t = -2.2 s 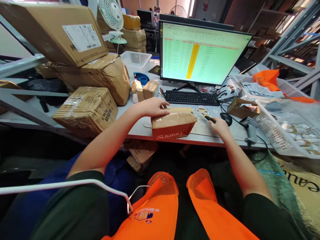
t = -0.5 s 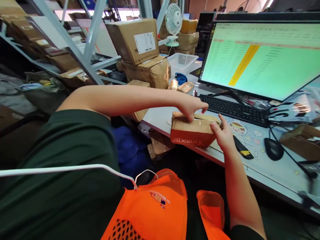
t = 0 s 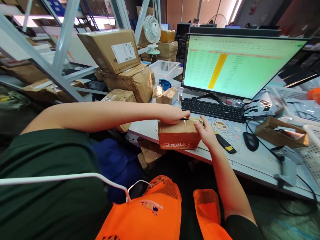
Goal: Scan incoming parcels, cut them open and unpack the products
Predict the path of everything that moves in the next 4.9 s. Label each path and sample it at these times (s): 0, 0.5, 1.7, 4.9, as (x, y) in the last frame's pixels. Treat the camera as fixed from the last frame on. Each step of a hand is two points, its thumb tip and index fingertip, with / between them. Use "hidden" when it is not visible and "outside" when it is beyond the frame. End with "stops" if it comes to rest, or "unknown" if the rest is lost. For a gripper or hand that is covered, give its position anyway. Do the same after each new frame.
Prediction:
small cardboard box with red side: (179, 134) (176, 139) (185, 138) hidden
right hand: (195, 122)/(198, 115) (188, 129)/(185, 123) (194, 159)/(197, 154) unknown

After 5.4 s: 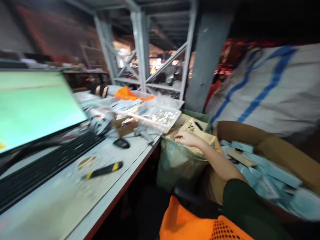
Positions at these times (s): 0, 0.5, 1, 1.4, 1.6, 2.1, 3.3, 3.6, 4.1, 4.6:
pale blue and white product box: hidden outside (33, 205) outside outside outside outside outside outside outside
grey barcode scanner: (144, 135) (146, 137) (118, 169) (138, 140) (147, 138) (150, 137) stops
right hand: (176, 140)/(175, 139) (133, 136)/(137, 136) (109, 192)/(108, 183) (133, 146)/(137, 144) (142, 136)/(145, 136) (76, 156)/(80, 149) (79, 159)/(80, 155) (66, 158)/(68, 155) (80, 159)/(80, 153) (81, 160)/(80, 153)

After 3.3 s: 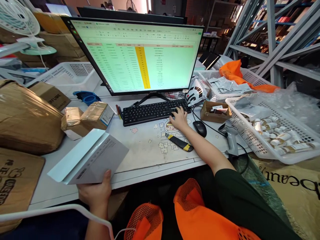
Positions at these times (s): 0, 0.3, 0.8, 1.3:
pale blue and white product box: (91, 159) (94, 157) (94, 156) (98, 155)
right hand: (170, 117)/(172, 113) (166, 111)/(167, 109) (171, 117)/(172, 112) (171, 118)/(173, 112)

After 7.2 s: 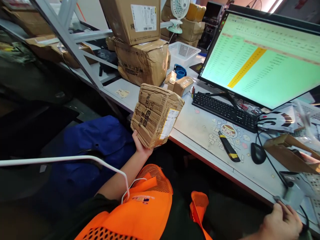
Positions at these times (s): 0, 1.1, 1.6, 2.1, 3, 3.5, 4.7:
grey barcode scanner: (293, 195) (292, 198) (289, 189) (293, 195) stops
black computer mouse: (258, 153) (258, 153) (258, 153) (257, 151) (252, 147) stops
crumpled taped parcel with black print: (157, 115) (143, 116) (150, 118) (155, 109) (158, 112) (156, 113) (155, 112)
left hand: (135, 129)/(145, 122) (124, 127)/(134, 119) (129, 126)/(138, 119) (138, 119)/(134, 110) (159, 130)/(147, 124) stops
right hand: (276, 202)/(280, 195) (267, 200)/(271, 197) (261, 202)/(278, 195) (265, 149)/(266, 145) (249, 147)/(253, 142) stops

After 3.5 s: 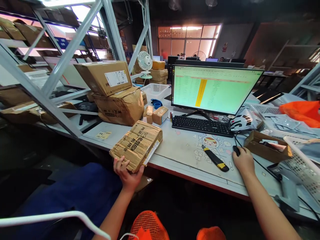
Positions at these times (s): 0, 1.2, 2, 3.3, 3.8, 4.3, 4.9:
grey barcode scanner: (289, 190) (289, 190) (289, 190) (289, 190) (291, 179) (305, 185) (218, 179)
crumpled taped parcel with black print: (137, 146) (136, 146) (133, 146) hidden (136, 145) (142, 147) (161, 146)
right hand: (234, 151)/(236, 146) (234, 151)/(235, 146) (237, 151)/(238, 146) (234, 151)/(234, 145) (277, 173)/(285, 173) (281, 191)/(274, 193) (204, 194)/(211, 202)

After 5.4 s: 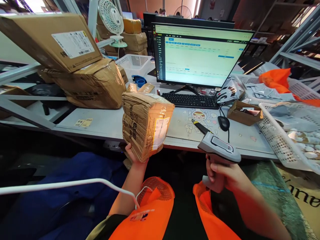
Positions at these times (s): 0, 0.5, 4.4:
right hand: (208, 165)/(206, 163) (206, 168)/(204, 167) (206, 107)/(210, 105)

